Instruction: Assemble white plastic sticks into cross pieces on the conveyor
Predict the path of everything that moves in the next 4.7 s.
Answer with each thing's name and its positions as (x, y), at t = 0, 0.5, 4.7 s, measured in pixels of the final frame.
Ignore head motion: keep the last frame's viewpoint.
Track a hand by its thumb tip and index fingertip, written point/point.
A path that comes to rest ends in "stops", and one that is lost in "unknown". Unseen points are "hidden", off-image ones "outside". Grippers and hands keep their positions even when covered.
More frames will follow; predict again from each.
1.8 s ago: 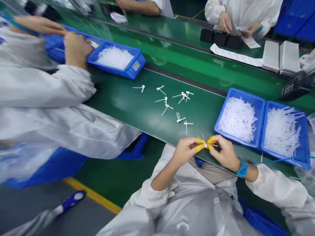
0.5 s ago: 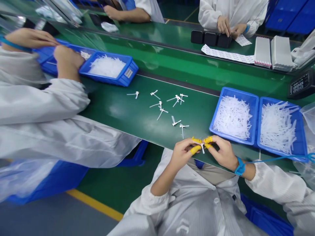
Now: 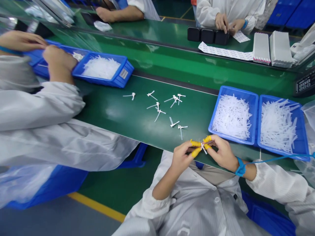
white plastic cross piece: (202, 146) (202, 149) (197, 138)

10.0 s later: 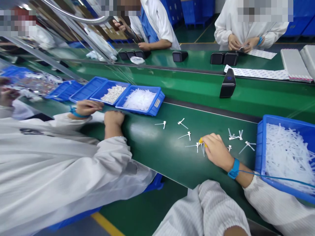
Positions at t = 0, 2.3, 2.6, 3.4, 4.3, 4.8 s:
right hand: (207, 145)/(200, 145) (237, 176)/(226, 170) (252, 197)/(238, 195) (287, 152)/(278, 150) (312, 157)/(298, 148) unknown

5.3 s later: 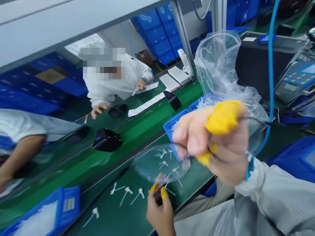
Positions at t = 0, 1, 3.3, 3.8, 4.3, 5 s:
black-framed eyeglasses: (197, 154) (194, 179) hidden hidden (257, 182) (257, 182)
left hand: (165, 189)/(160, 183) (190, 173)/(184, 161) (211, 180)/(212, 171) (157, 199)/(156, 190) (165, 190)/(163, 181) (166, 191)/(166, 184)
right hand: (201, 154)/(213, 126) (197, 192)/(195, 187) unknown

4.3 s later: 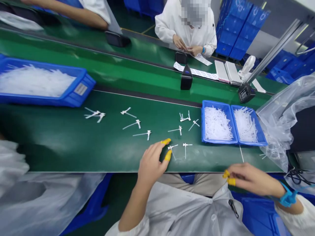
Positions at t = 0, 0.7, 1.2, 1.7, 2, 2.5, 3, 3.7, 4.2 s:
white plastic cross piece: (171, 148) (171, 148) (171, 148) (172, 152) (174, 153) (172, 155) stops
white plastic stick: hidden hidden (217, 123) (205, 138) (180, 150) (178, 152) (178, 153) hidden hidden
left hand: (167, 151)/(169, 143) (166, 152)/(168, 147) (160, 154)/(163, 149) (169, 152)/(171, 150) (173, 154)/(173, 152) (170, 154)/(173, 154) (169, 154)/(172, 153) (170, 153)/(172, 149) (171, 154)/(172, 147)
right hand: (228, 182)/(230, 184) (213, 134)/(216, 136) (215, 123)/(216, 123) (206, 138)/(205, 136) (177, 152)/(176, 152) (180, 154)/(177, 155) (180, 154)/(175, 152) (178, 154)/(172, 156) (178, 155)/(169, 153)

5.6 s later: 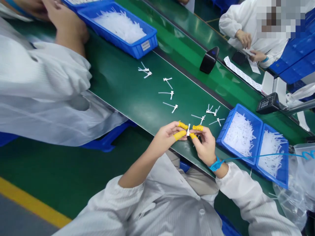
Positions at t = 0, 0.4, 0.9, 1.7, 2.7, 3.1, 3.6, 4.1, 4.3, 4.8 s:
white plastic cross piece: (188, 132) (187, 133) (188, 134) (187, 132) (188, 132) (188, 135) (186, 134) (203, 120) (222, 110) (222, 110)
left hand: (189, 133)/(187, 129) (189, 134)/(186, 128) (189, 135)/(187, 133) (188, 133)/(186, 130) (188, 134)/(187, 134) (186, 135)/(188, 138) (185, 134)/(186, 137) (188, 134)/(188, 125) (192, 140)/(200, 135) (194, 143)/(196, 142)
right hand: (192, 135)/(192, 130) (191, 135)/(191, 129) (191, 137)/(193, 133) (190, 135)/(193, 129) (190, 136)/(195, 130) (190, 136)/(195, 127) (190, 136)/(193, 130) (212, 124)/(212, 119) (227, 122)/(227, 110) (231, 135)/(228, 132)

